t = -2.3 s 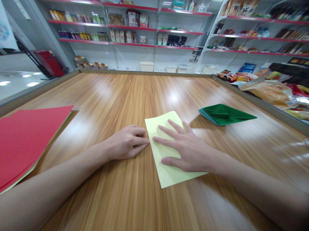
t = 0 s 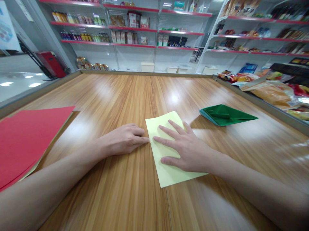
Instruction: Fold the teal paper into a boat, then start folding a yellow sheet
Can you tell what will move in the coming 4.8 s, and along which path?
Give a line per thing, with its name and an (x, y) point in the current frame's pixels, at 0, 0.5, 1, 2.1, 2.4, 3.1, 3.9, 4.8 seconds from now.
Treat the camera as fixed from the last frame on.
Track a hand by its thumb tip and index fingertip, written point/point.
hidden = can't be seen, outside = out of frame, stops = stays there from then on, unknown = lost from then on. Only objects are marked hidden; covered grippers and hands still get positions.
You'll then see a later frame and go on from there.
pale yellow paper sheet: (173, 146) (173, 145) (173, 145) (173, 146) (173, 146) (171, 146) (174, 148) (167, 136)
left hand: (145, 142)/(150, 143) (143, 140)/(148, 142) (144, 140)/(149, 141) (144, 141)/(149, 142) (147, 141)/(149, 144) (169, 166)/(158, 145) (167, 166)/(156, 146) (152, 127)/(152, 137)

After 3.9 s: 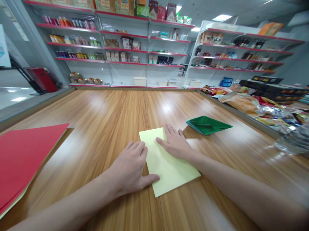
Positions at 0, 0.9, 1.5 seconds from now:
pale yellow paper sheet: (166, 158) (159, 148) (160, 160)
left hand: (159, 177)/(149, 158) (145, 141)/(146, 150) (149, 148)/(145, 160)
right hand: (157, 139)/(164, 127) (168, 128)/(164, 130) (178, 122)/(171, 131)

